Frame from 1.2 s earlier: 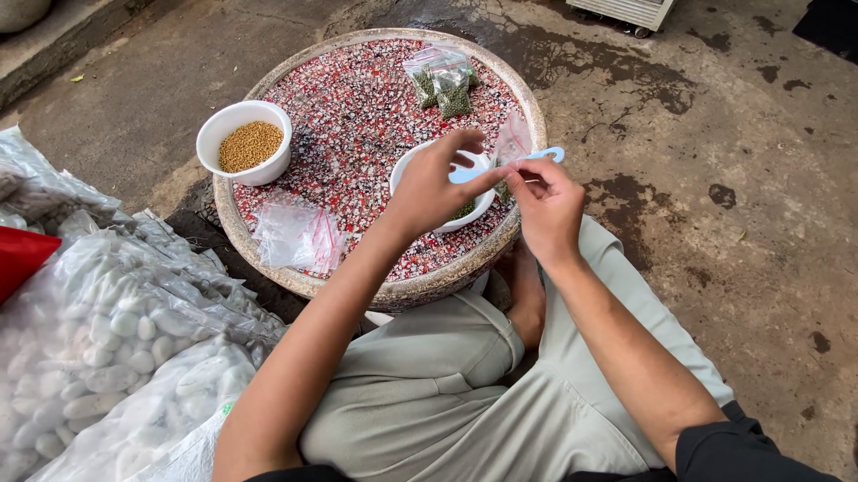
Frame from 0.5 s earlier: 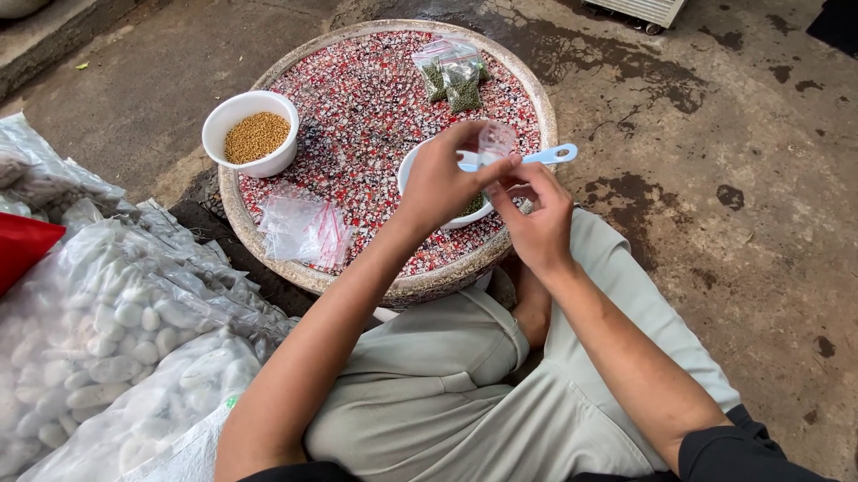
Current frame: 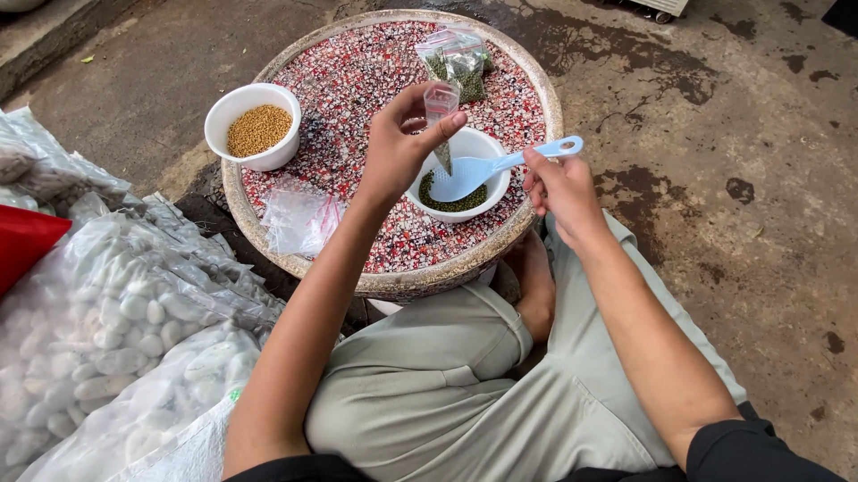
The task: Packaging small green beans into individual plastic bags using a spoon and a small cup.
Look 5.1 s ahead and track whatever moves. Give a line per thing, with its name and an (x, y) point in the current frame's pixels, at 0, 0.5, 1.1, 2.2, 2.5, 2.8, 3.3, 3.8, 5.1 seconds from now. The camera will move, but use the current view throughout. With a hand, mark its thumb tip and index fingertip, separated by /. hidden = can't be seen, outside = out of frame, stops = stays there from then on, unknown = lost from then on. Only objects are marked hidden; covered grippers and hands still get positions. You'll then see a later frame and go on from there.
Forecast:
light blue plastic spoon: (507, 162) (500, 166) (544, 135) (490, 173) (502, 166) (514, 158) (507, 165) (555, 129) (492, 175)
small clear zip bag: (441, 123) (423, 131) (426, 151) (420, 137) (420, 136) (417, 137) (417, 137) (434, 154) (409, 133)
left hand: (466, 122)/(452, 90) (443, 134)/(430, 103) (448, 150)/(435, 124) (435, 137)/(423, 108) (432, 130)/(421, 106) (430, 133)/(419, 107) (432, 132)/(422, 106) (455, 159)/(439, 134) (427, 126)/(413, 103)
right hand: (530, 155)/(526, 165) (525, 160)/(520, 151) (589, 123)/(584, 119) (509, 177)/(504, 163) (518, 178)/(511, 165) (534, 160)/(535, 147) (536, 156)/(532, 148) (601, 119)/(598, 116) (512, 181)/(509, 165)

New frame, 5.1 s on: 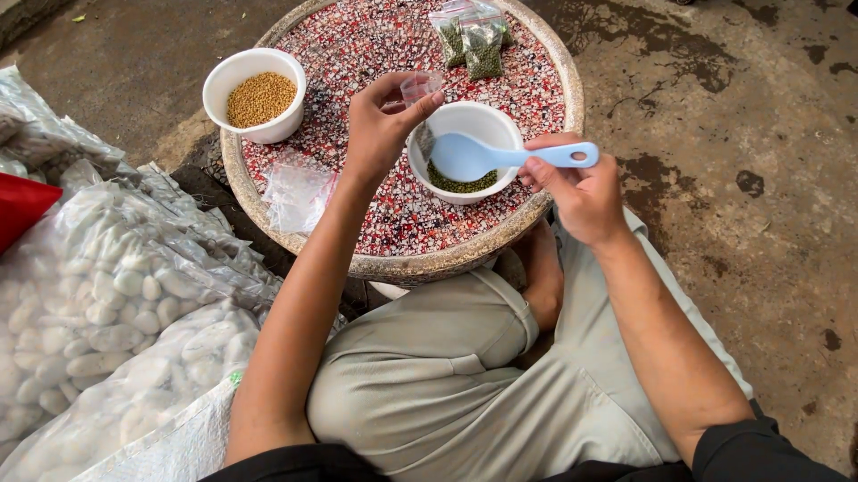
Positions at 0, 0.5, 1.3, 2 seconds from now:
light blue plastic spoon: (509, 158) (509, 157) (528, 148) (527, 147)
right hand: (531, 166)/(528, 148) (528, 166)/(524, 149) (549, 145)/(550, 134) (558, 139)/(553, 131)

